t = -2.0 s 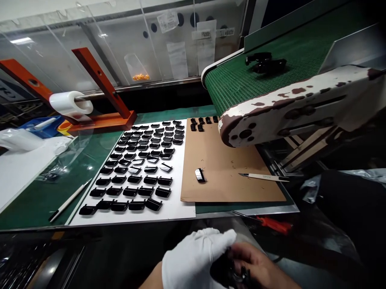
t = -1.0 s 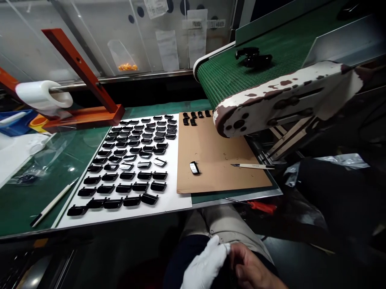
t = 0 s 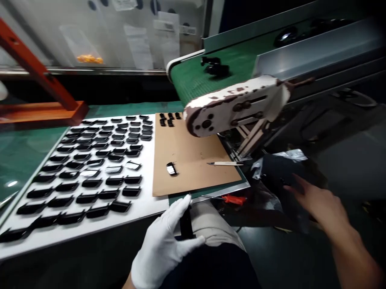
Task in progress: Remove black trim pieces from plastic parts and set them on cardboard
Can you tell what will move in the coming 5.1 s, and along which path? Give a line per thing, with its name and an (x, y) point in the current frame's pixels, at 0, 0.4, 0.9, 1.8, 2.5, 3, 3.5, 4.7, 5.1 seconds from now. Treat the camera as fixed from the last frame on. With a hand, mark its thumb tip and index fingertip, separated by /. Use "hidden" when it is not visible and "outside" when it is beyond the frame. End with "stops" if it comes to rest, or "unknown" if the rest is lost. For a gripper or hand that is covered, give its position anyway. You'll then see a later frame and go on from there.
white-handled craft knife: (224, 163) (219, 169) (204, 195) (218, 212) (225, 209) (228, 208) (227, 210) (235, 212) (234, 204)
glossy black plastic part: (186, 224) (170, 230) (166, 231) (181, 238) (188, 235) (189, 233) (189, 232) (190, 173) (191, 173)
left hand: (199, 234)/(189, 197) (192, 243)/(166, 198) (187, 242)/(161, 199) (202, 252)/(177, 201) (208, 244)/(183, 198) (210, 240)/(184, 199) (212, 239)/(184, 199) (198, 181)/(192, 159) (182, 183)/(177, 157)
right hand: (286, 184)/(292, 180) (219, 168)/(217, 164) (210, 197)/(199, 193) outside/(200, 228) (189, 276)/(206, 221) (193, 272)/(206, 220) (193, 272)/(206, 221) (221, 217)/(220, 212) (224, 215)/(226, 206)

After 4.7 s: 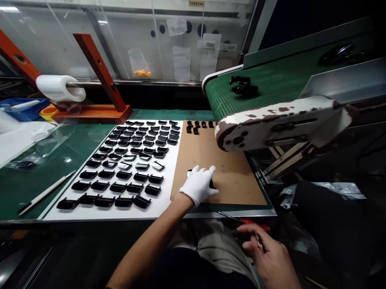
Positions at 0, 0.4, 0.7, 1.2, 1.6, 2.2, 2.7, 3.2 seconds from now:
white-handled craft knife: (259, 241) (259, 232) (253, 228) (241, 220) (259, 227) (269, 235) (268, 235) (268, 239)
glossy black plastic part: (190, 173) (194, 176) (192, 180) (206, 206) (216, 235) (222, 237) (223, 235) (222, 232)
left hand: (217, 194)/(214, 170) (201, 192)/(199, 165) (198, 191)/(196, 166) (216, 224)/(204, 178) (232, 259)/(212, 197) (239, 259)/(214, 201) (238, 250)/(215, 202) (237, 245)/(215, 202)
right hand: (242, 241)/(240, 236) (246, 240)/(247, 230) (237, 240)/(246, 236) (215, 253)/(234, 224) (213, 281)/(229, 225) (220, 275)/(237, 234) (221, 267)/(235, 234) (222, 257)/(234, 235)

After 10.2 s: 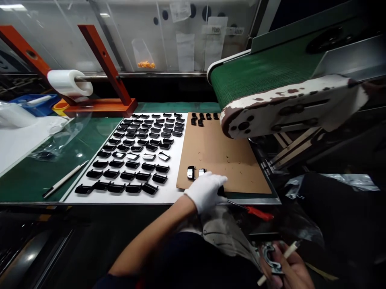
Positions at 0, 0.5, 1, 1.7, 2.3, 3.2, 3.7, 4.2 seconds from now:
white-handled craft knife: hidden (272, 242) (243, 237) (232, 248) (233, 283) (272, 269) (250, 247) (242, 259)
glossy black plastic part: (221, 189) (218, 177) stops
glossy black plastic part: hidden (253, 223) (222, 243) (201, 246) (200, 272) (224, 248) (215, 253) (207, 261)
black plastic trim piece: hidden (259, 244) (238, 250) (214, 243) (216, 270) (241, 254) (227, 251) (221, 257)
left hand: (225, 202)/(224, 188) (224, 218)/(221, 178) (233, 274)/(229, 213) (204, 257)/(204, 218) outside/(203, 247) (215, 283)/(204, 217) (218, 263)/(224, 221) (213, 267)/(215, 232)

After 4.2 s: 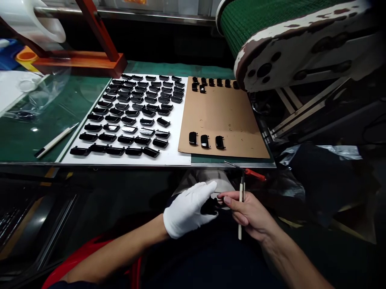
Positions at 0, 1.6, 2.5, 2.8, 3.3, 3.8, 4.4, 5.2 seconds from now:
white-handled craft knife: (241, 202) (315, 173) (265, 177) (266, 176) (270, 180) (270, 181) (270, 183) (243, 208)
glossy black plastic part: (209, 206) (215, 170) (221, 189) (222, 189) (225, 191) (224, 190) (223, 189) (213, 180)
black plastic trim piece: (221, 202) (303, 165) hidden hidden hidden hidden hidden hidden
left hand: (213, 211)/(217, 184) (224, 178)/(218, 144) (232, 204)/(222, 156) (235, 204)/(224, 158) (238, 206)/(227, 161) (237, 205)/(226, 163) (236, 203)/(224, 163) (220, 191)/(221, 154)
right hand: (221, 197)/(217, 199) (313, 168)/(303, 167) (223, 218)/(238, 186) (224, 215)/(239, 184) (228, 218)/(243, 188) (227, 214)/(243, 189) (228, 213)/(242, 192) (223, 199)/(218, 194)

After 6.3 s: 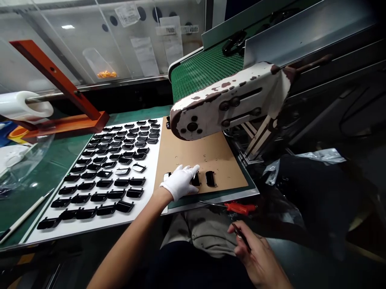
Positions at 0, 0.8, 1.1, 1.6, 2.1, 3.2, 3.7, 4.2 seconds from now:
white-handled craft knife: (243, 238) (224, 245) (218, 248) (231, 246) (241, 248) (240, 243) (231, 238) (235, 237)
glossy black plastic part: (195, 178) (192, 225) (188, 233) (195, 245) (199, 255) (199, 246) (195, 250) (196, 251)
left hand: (196, 190)/(198, 168) (198, 242)/(187, 197) (198, 249)/(183, 204) (208, 275)/(188, 207) (208, 286)/(197, 213) (209, 272)/(196, 210) (204, 276)/(193, 208) (206, 273)/(195, 210)
right hand: (235, 249)/(229, 237) (200, 246)/(203, 243) (195, 249)/(200, 254) outside/(210, 236) outside/(218, 242) (197, 288)/(217, 240) outside/(213, 236) outside/(214, 237)

